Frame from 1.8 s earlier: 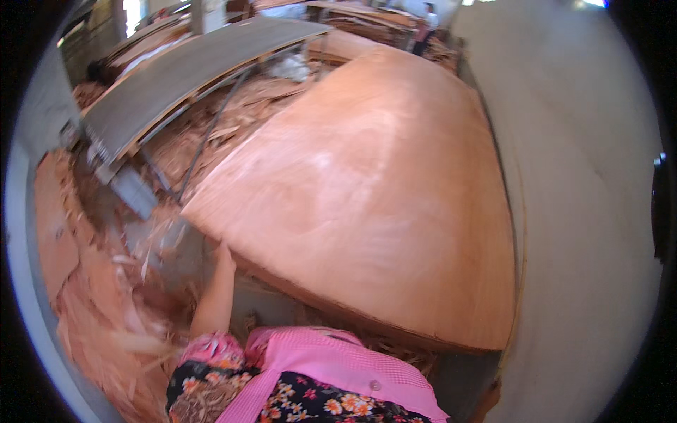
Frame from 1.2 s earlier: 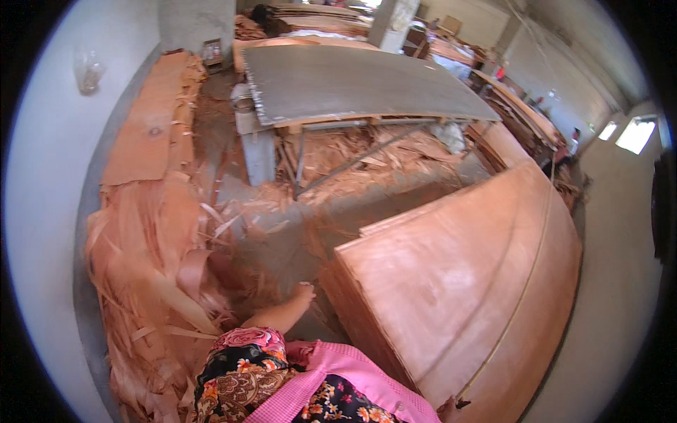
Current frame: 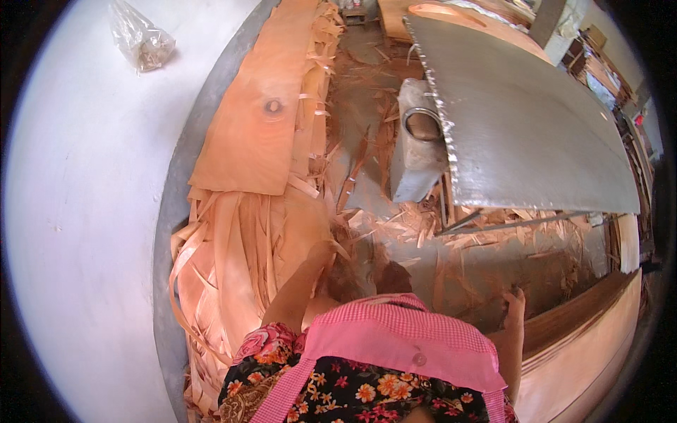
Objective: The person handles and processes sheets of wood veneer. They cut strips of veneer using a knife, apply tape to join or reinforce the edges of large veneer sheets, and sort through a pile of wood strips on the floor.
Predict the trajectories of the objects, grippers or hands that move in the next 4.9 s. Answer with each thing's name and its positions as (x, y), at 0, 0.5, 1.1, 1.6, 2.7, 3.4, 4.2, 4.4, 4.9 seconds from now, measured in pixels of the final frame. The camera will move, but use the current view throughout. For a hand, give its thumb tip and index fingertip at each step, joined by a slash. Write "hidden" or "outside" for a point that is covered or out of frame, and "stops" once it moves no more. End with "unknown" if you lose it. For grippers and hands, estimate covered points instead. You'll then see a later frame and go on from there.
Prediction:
small black knife: (515, 292) (475, 144) (483, 116) (483, 116) hidden hidden hidden hidden hidden
left hand: (333, 249)/(330, 251) (263, 233)/(259, 232) (296, 117)/(289, 120) (322, 57)/(323, 58) (327, 14)/(327, 16) outside outside outside outside
right hand: (508, 294)/(511, 287) (475, 159)/(479, 149) (465, 102)/(471, 93) (431, 39)/(436, 36) (388, 23)/(388, 25) outside/(347, 1) (322, 2)/(323, 4) outside outside

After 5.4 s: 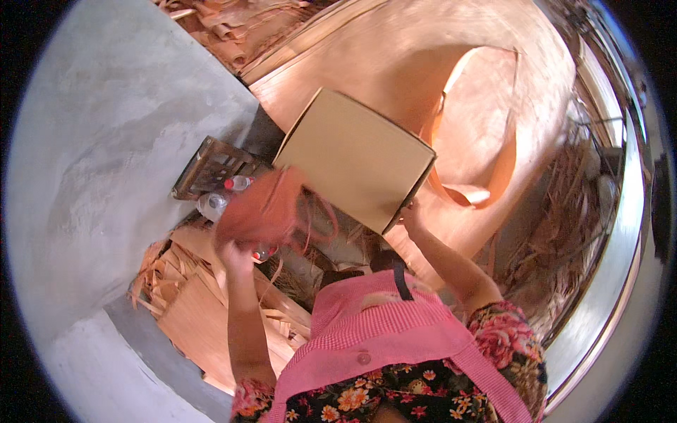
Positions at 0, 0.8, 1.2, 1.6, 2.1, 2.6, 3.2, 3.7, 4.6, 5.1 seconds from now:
red-brown handbag: (262, 211) (371, 150) (371, 150) (371, 150) hidden hidden hidden hidden hidden hidden
shallow cardboard box: (354, 159) (361, 126) (361, 126) (361, 126) (361, 126) (361, 126) hidden hidden hidden hidden
short wide veneer piece: (212, 242) (212, 242) (212, 242) (212, 242) (204, 243) (220, 386) (215, 375) hidden hidden hidden
long veneer strip: hidden (245, 299) (245, 299) (245, 299) (240, 281) (248, 267) (226, 290) (181, 326) (216, 298) (216, 298)
long veneer sheets with a knot: (212, 333) (212, 333) (212, 333) (212, 333) (212, 333) (212, 333) (212, 333) (212, 333) (212, 333) (277, 388)
left hand: (229, 228)/(229, 215) (311, 309)/(307, 297) (294, 326)/(292, 321) (282, 337)/(279, 332) (224, 297)/(218, 293) (225, 404)/(222, 402) (288, 325)/(269, 326) (271, 355)/(261, 353) (280, 375)/(269, 383) (273, 389)/(267, 393)
right hand: (401, 210)/(403, 198) (424, 234)/(422, 232) (347, 217)/(349, 210) (237, 244)/(241, 225) (212, 244)/(211, 239) (240, 253)/(253, 247) (216, 269)/(218, 261) (184, 324)/(185, 322) (227, 218)/(236, 218) (236, 349)/(227, 351)

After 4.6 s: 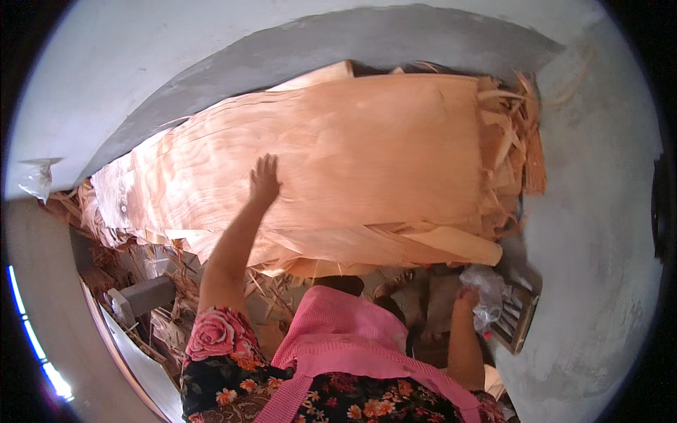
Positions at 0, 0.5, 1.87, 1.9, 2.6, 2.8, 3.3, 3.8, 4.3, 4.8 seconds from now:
long veneer sheets with a knot: (307, 164) (292, 184) (253, 205) (253, 204) (254, 199) (248, 201) (249, 201) (248, 206) (258, 213) (275, 206)
bunch of narrow veneer strips: hidden hidden (276, 97) (276, 97) (276, 97) (276, 97) (286, 105) (277, 119) (298, 102) (282, 79)
left hand: (284, 185)/(278, 157) (263, 121)/(261, 104) (257, 150)/(259, 147) (257, 150)/(259, 146) (245, 151)/(246, 148) (237, 154)/(237, 148) (228, 154)/(230, 145) (225, 156)/(227, 148) (226, 155)/(227, 148) (224, 149)/(226, 145)
right hand: (477, 283)/(469, 283) (362, 174)/(368, 153) (331, 100)/(327, 85) (333, 100)/(329, 85) (330, 103)/(337, 90) (322, 99)/(324, 82) (318, 111)/(321, 113) (304, 127)/(303, 121) (325, 94)/(329, 93) (313, 89)/(318, 78)

